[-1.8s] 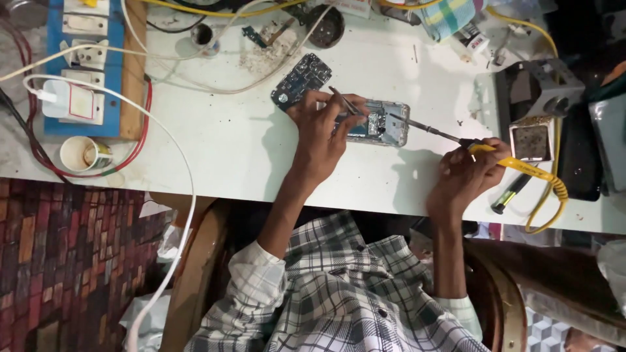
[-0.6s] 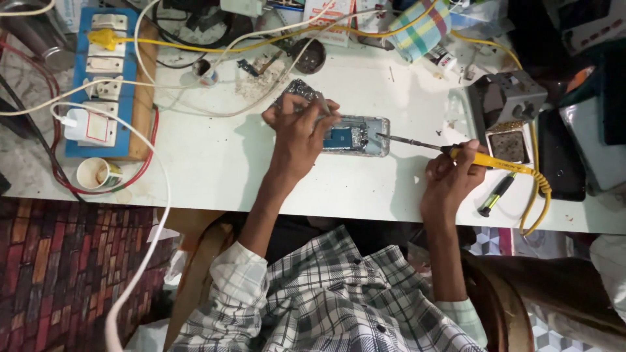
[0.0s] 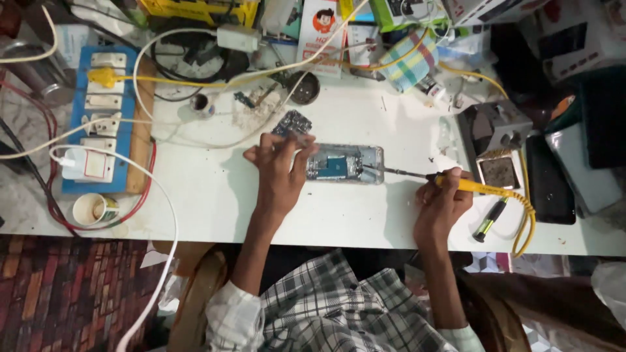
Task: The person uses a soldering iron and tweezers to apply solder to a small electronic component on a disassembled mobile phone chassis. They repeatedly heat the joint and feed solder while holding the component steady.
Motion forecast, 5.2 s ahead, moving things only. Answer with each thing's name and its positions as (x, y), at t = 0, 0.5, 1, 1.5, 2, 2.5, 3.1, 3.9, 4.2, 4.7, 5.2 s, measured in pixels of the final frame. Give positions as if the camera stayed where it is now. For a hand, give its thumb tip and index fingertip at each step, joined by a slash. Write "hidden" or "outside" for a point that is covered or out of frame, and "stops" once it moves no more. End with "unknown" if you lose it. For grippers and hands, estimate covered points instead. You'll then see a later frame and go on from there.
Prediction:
yellow soldering iron: (448, 181) (437, 204) (436, 204) (419, 207) (399, 214) (410, 224) (441, 207) (489, 192) (506, 191) (513, 192) (521, 187)
metal tweezers: (297, 140) (285, 188) (269, 180) (258, 177) (228, 177) (239, 193) (317, 182) (381, 168) (399, 168) (409, 168) (423, 169)
open phone chassis with blue board: (344, 163) (344, 163) (330, 189) (316, 189) (294, 192) (456, 153) stops
left hand: (311, 151)/(312, 139) (300, 192)/(303, 189) (290, 185)/(289, 175) (273, 184)/(272, 176) (243, 187)/(243, 180) (253, 199)/(263, 193) (323, 183)/(328, 182) (392, 172)/(393, 173) (411, 172)/(410, 172) (420, 173)/(425, 170) (434, 172)/(433, 174)
right hand: (457, 171)/(445, 179) (448, 196)/(436, 203) (446, 195)/(435, 202) (427, 197)/(417, 204) (404, 205)/(396, 210) (415, 218)/(405, 218) (450, 198)/(437, 201) (498, 181)/(482, 187) (513, 179)/(496, 187) (520, 180)/(503, 186) (530, 174)/(513, 185)

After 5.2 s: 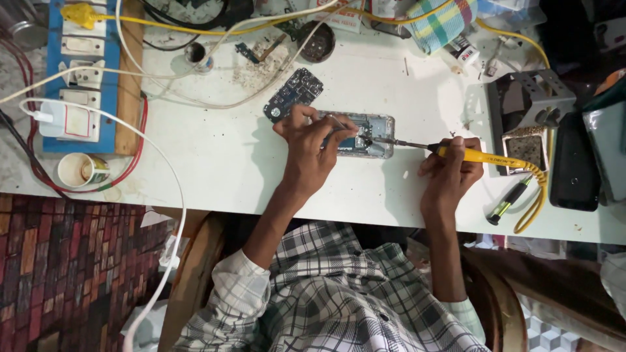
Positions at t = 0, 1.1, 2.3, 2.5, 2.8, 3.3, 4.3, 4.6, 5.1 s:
yellow soldering iron: (453, 152) (484, 139) (503, 124) (504, 124) (504, 115) (501, 119) (508, 125) (514, 124) (516, 124)
metal tweezers: (341, 124) (373, 112) (388, 98) (388, 95) (387, 92) (383, 91) (390, 98) (391, 99) (398, 101)
left hand: (351, 129)/(353, 131) (385, 118)/(386, 115) (399, 105)/(399, 102) (401, 102)/(401, 100) (400, 99)/(401, 97) (399, 97)/(398, 96) (403, 102)/(404, 103) (405, 104)/(407, 102) (408, 107)/(410, 104)
right hand: (462, 137)/(447, 149) (497, 123)/(482, 139) (515, 109)/(496, 126) (517, 107)/(499, 126) (517, 100)/(495, 114) (514, 101)/(499, 121) (520, 107)/(504, 124) (531, 106)/(510, 123) (529, 108)/(509, 126)

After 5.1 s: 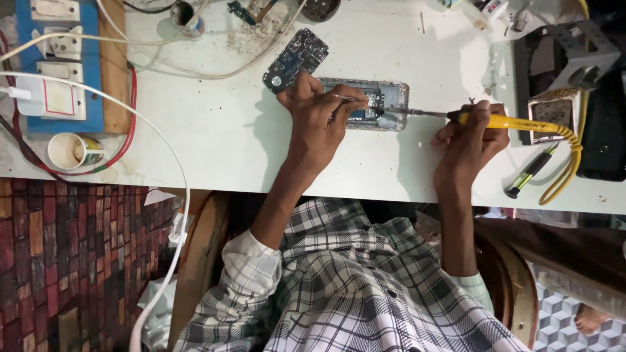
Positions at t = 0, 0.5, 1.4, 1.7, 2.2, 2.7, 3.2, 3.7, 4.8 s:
yellow soldering iron: (474, 119) (489, 115) (507, 99) (503, 95) (504, 85) (493, 80) (475, 76) (470, 79) (471, 86)
metal tweezers: (351, 99) (364, 94) (380, 77) (377, 74) (375, 64) (362, 55) (341, 49) (325, 48) (322, 38)
left hand: (362, 105)/(364, 101) (373, 98)/(376, 95) (388, 79)/(392, 75) (384, 75)/(390, 71) (385, 68)/(389, 62) (372, 58)/(376, 51) (354, 55)/(358, 51) (338, 56)/(342, 52) (340, 50)/(342, 50)
right hand: (487, 103)/(469, 121) (504, 100)/(485, 117) (525, 80)/(503, 102) (519, 75)/(497, 98) (522, 66)/(502, 86) (510, 61)/(495, 77) (493, 60)/(479, 75) (485, 62)/(474, 76) (488, 71)/(482, 77)

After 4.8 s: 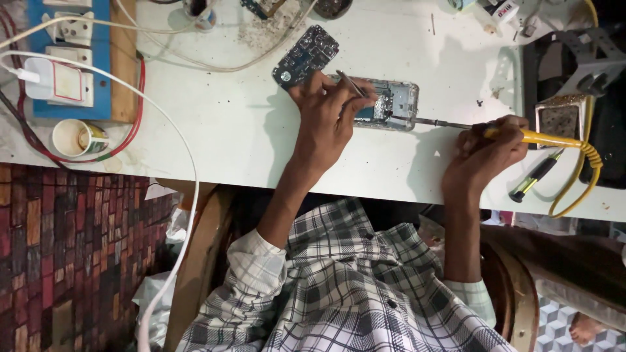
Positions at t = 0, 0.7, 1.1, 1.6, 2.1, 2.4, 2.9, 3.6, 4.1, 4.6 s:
yellow soldering iron: (495, 133) (481, 133) (476, 134) (477, 134) (478, 135) (479, 133) (479, 132) (481, 129) (484, 132) (488, 137)
metal tweezers: (354, 86) (335, 91) (334, 93) (337, 99) (341, 99) (342, 99) (340, 96) (345, 94) stops
left hand: (371, 99)/(372, 98) (352, 103)/(353, 105) (349, 103)/(351, 104) (351, 108)/(353, 108) (354, 107)/(357, 108) (355, 106)/(357, 108) (352, 103)/(356, 105) (356, 102)/(359, 104) (359, 106)/(362, 108) (364, 110)/(362, 105)
right hand: (514, 122)/(506, 125) (497, 124)/(488, 128) (494, 121)/(480, 130) (498, 124)/(482, 133) (498, 122)/(484, 132) (501, 121)/(486, 131) (498, 119)/(484, 128) (500, 116)/(484, 126) (502, 119)/(488, 130) (509, 123)/(492, 134)

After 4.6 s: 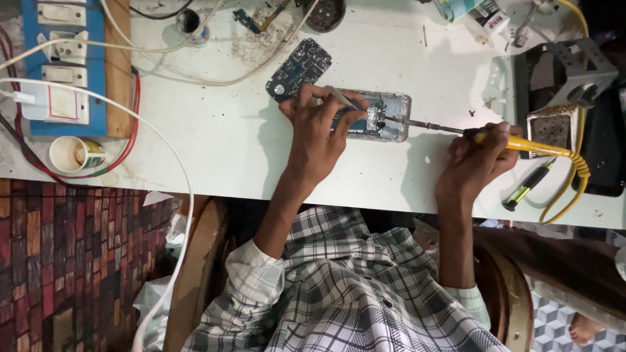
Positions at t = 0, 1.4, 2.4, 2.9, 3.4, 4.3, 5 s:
yellow soldering iron: (487, 138) (464, 129) (474, 132) (481, 130) (479, 129) (482, 130) (485, 133)
metal tweezers: (346, 102) (289, 110) (336, 81) (333, 98) (331, 102) (318, 88) (323, 107)
left hand: (365, 112)/(362, 108) (307, 119)/(310, 114) (350, 97)/(354, 89) (352, 114)/(351, 103) (343, 114)/(346, 102) (336, 99)/(335, 93) (337, 121)/(343, 111)
right hand: (507, 124)/(490, 135) (477, 116)/(465, 129) (491, 119)/(473, 134) (500, 118)/(478, 129) (499, 116)/(476, 128) (502, 118)/(480, 129) (507, 120)/(484, 134)

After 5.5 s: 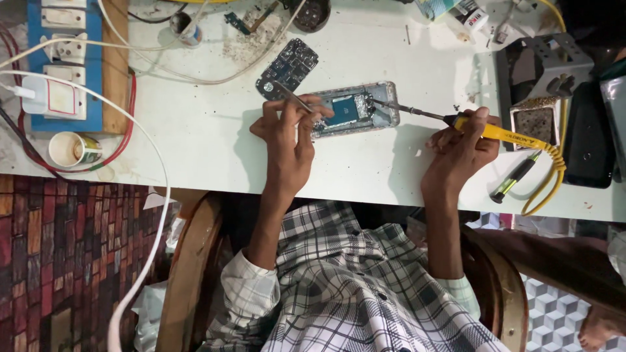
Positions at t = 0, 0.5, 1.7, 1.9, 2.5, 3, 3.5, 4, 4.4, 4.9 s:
metal tweezers: (297, 101) (311, 110) (324, 69) (333, 82) (328, 93) (332, 93) (332, 96) (331, 99) (325, 96) (315, 95)
left hand: (314, 114)/(321, 106) (321, 120)/(336, 116) (337, 75)/(338, 67) (342, 85)/(345, 81) (342, 98)/(349, 98) (346, 101)/(350, 98) (345, 103)/(352, 101) (345, 107)/(346, 110) (343, 106)/(346, 104) (324, 104)/(335, 95)
right hand: (488, 113)/(466, 128) (488, 115)/(466, 128) (494, 120)/(473, 126) (491, 118)/(470, 127) (490, 123)/(472, 122) (493, 120)/(471, 122) (492, 122)/(468, 130) (482, 127)/(467, 121) (487, 122)/(464, 123) (481, 121)/(461, 119)

